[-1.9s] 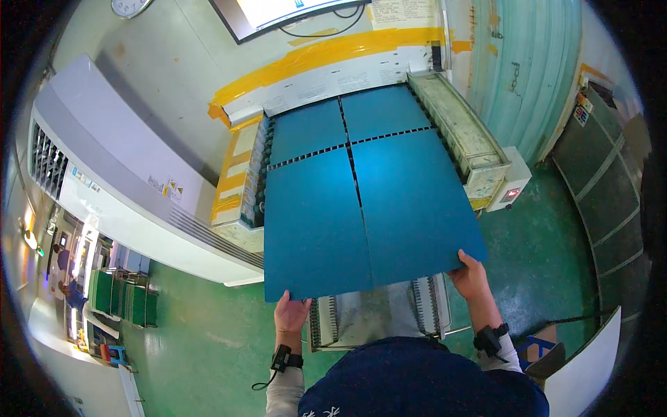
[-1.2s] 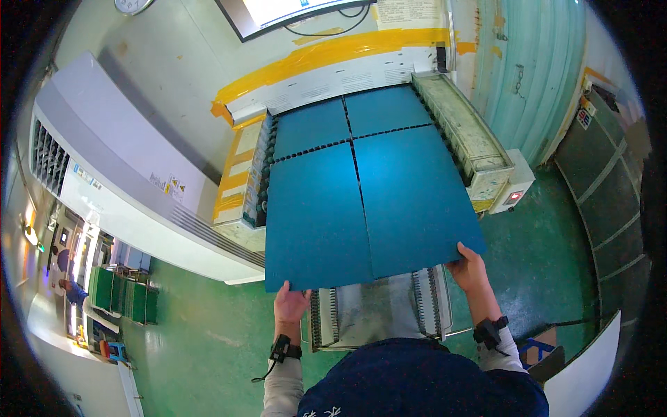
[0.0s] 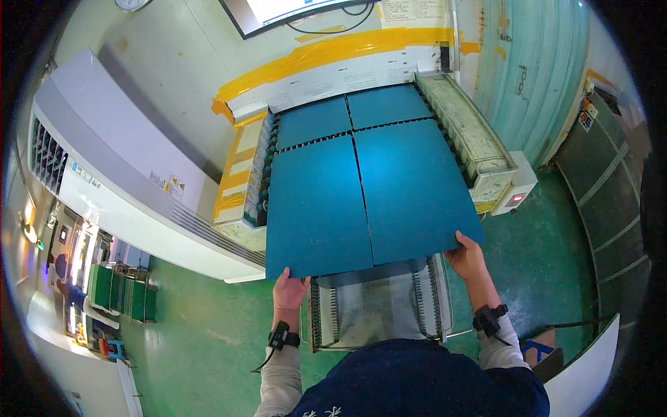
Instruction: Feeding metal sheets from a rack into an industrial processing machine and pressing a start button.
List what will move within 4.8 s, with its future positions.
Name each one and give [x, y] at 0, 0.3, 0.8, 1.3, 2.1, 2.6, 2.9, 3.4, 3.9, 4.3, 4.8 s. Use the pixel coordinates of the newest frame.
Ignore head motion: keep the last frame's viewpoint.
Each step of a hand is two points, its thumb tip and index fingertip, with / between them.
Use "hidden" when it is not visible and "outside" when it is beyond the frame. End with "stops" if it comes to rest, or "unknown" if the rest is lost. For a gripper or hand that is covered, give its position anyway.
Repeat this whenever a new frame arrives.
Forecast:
blue metal sheet: [317, 203] [316, 199] [316, 195] [315, 190] [315, 186] [305, 179] stops
blue metal sheet: [416, 190] [415, 186] [414, 181] [413, 176] [412, 170] [410, 169] [406, 169] [386, 166] stops
left hand: [287, 269]/[292, 260] [287, 265]/[291, 257] [287, 264]/[293, 260] [289, 258]/[298, 254] [293, 259]/[302, 251] [313, 319]/[318, 314] [317, 337]/[321, 334] [322, 352]/[325, 349] [321, 355]/[323, 352] [321, 362]/[321, 357] [318, 371]/[322, 368]
right hand: [459, 232]/[455, 226] [456, 229]/[453, 223] [455, 223]/[452, 217] [444, 226]/[440, 229] [444, 219]/[441, 223] [441, 214]/[438, 219] [433, 216]/[430, 221] [384, 278]/[380, 264] [379, 291]/[369, 272] [375, 298]/[363, 281] [379, 301]/[373, 293]

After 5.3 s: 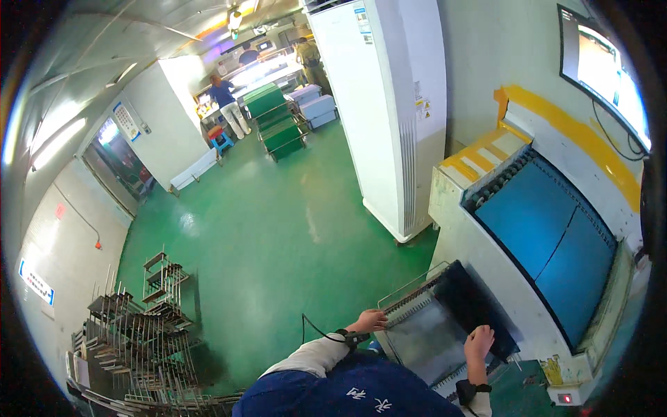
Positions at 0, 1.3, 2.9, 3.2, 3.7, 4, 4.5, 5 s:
left hand: [383, 316]/[385, 315] [331, 294]/[330, 298] [374, 312]/[377, 312] stops
right hand: [472, 337]/[474, 335] [454, 329]/[460, 327] [464, 335]/[469, 335] stops

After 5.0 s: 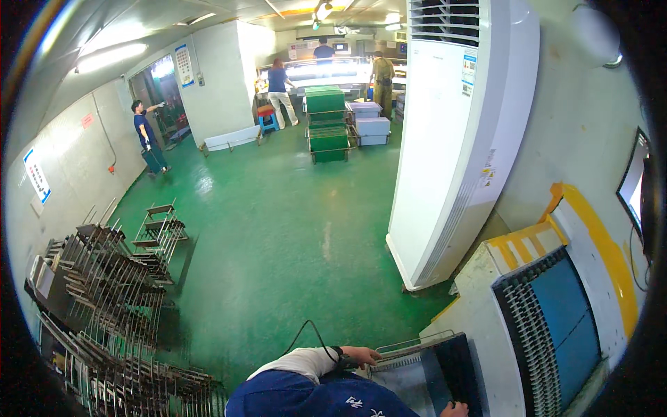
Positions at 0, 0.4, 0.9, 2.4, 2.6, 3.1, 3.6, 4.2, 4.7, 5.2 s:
left hand: [377, 365]/[382, 357] [377, 364]/[383, 358] [377, 365]/[384, 357] [378, 364]/[385, 357] [377, 364]/[385, 357] [378, 364]/[384, 358] [378, 364]/[385, 357] [376, 364]/[382, 357] [385, 355]/[390, 351] [417, 340]/[414, 342]
right hand: [451, 403]/[454, 404] [451, 403]/[454, 405] [451, 403]/[454, 406] [453, 401]/[457, 403] [454, 401]/[457, 402] [455, 401]/[458, 402] [455, 401]/[458, 402] [454, 401]/[457, 402] [480, 389]/[482, 392] [526, 377]/[521, 382]

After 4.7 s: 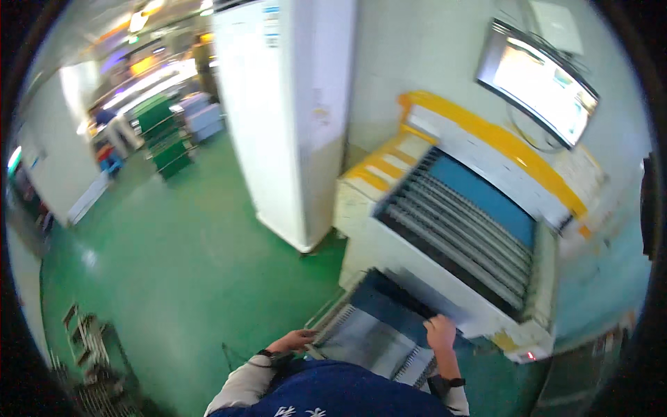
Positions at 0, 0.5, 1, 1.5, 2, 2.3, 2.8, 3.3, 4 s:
blue metal sheet: hidden [425, 269] [420, 241] [427, 247] [435, 239] [445, 232] [451, 223] [449, 214] [449, 212]
blue metal sheet: hidden [432, 266] [432, 241] [439, 248] [494, 263] [510, 263] [519, 263] [520, 254] [522, 252]
left hand: [313, 340]/[316, 332] [331, 313]/[330, 313] [358, 288]/[362, 290] [382, 275]/[389, 277] [389, 267]/[393, 265] [404, 258]/[406, 258] [411, 241]/[413, 243] [414, 229]/[415, 229] [416, 223]/[417, 225]
right hand: [428, 323]/[433, 324] [471, 291]/[468, 297] [468, 258]/[464, 262] [477, 256]/[473, 259] [527, 290]/[526, 290] [496, 307]/[511, 296] [506, 308]/[518, 292] [511, 300]/[522, 284] [509, 290]/[523, 277]

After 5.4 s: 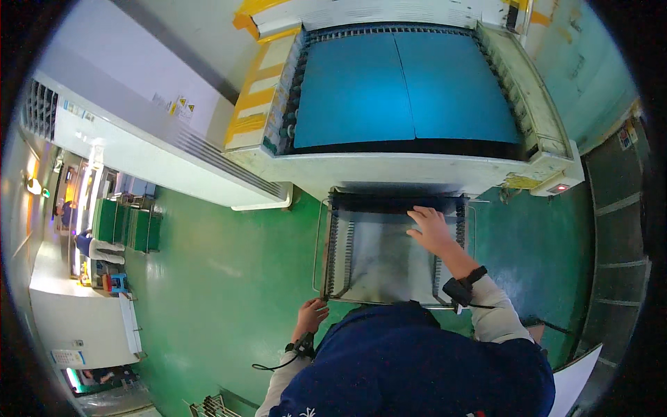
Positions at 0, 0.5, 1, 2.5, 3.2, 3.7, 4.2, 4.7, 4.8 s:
blue metal sheet: hidden hidden hidden hidden [359, 268] [377, 212] [324, 271] [310, 284] [311, 282]
blue metal sheet: hidden hidden hidden hidden [359, 268] [377, 212] [324, 271] [310, 284] [314, 283]
left hand: [318, 301]/[319, 299] [325, 304]/[326, 301] [328, 304]/[329, 302] [336, 326]/[322, 312] [311, 317]/[311, 314] [315, 321]/[325, 313] [285, 337]/[297, 332] [273, 339]/[283, 336] [271, 332]/[283, 330]
right hand: [411, 233]/[412, 213] [424, 232]/[424, 213] [426, 224]/[426, 219] [430, 246]/[434, 243] [421, 274]/[427, 264] [451, 249]/[452, 233] [395, 282]/[408, 266] [386, 290]/[392, 282] [390, 293]/[386, 290]

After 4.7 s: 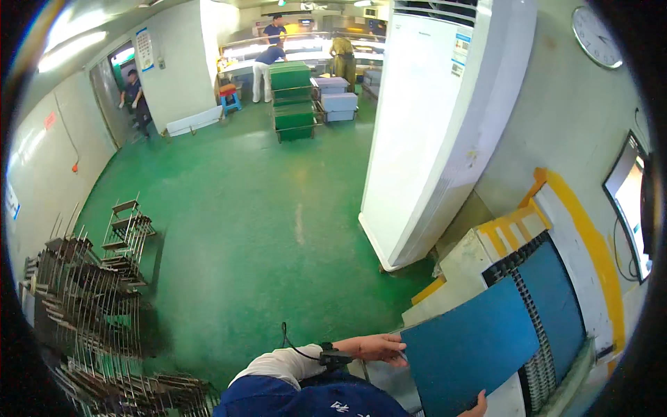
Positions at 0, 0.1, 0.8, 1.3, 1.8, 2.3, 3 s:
blue metal sheet: [469, 347] [476, 347] [506, 331] [520, 328] [526, 325] [531, 324] [535, 325]
blue metal sheet: [469, 347] [477, 349] [519, 382] [529, 390] [540, 383] [544, 380] [549, 378]
left hand: [403, 346]/[405, 352] [409, 342]/[410, 348] [450, 332]/[449, 336] [467, 333]/[464, 337] [476, 325]/[475, 331] [482, 325]/[482, 328] [489, 324]/[490, 328]
right hand: [481, 389]/[474, 389] [487, 391]/[480, 389] outside outside outside/[512, 416] [519, 414]/[519, 411] [526, 411]/[524, 409]

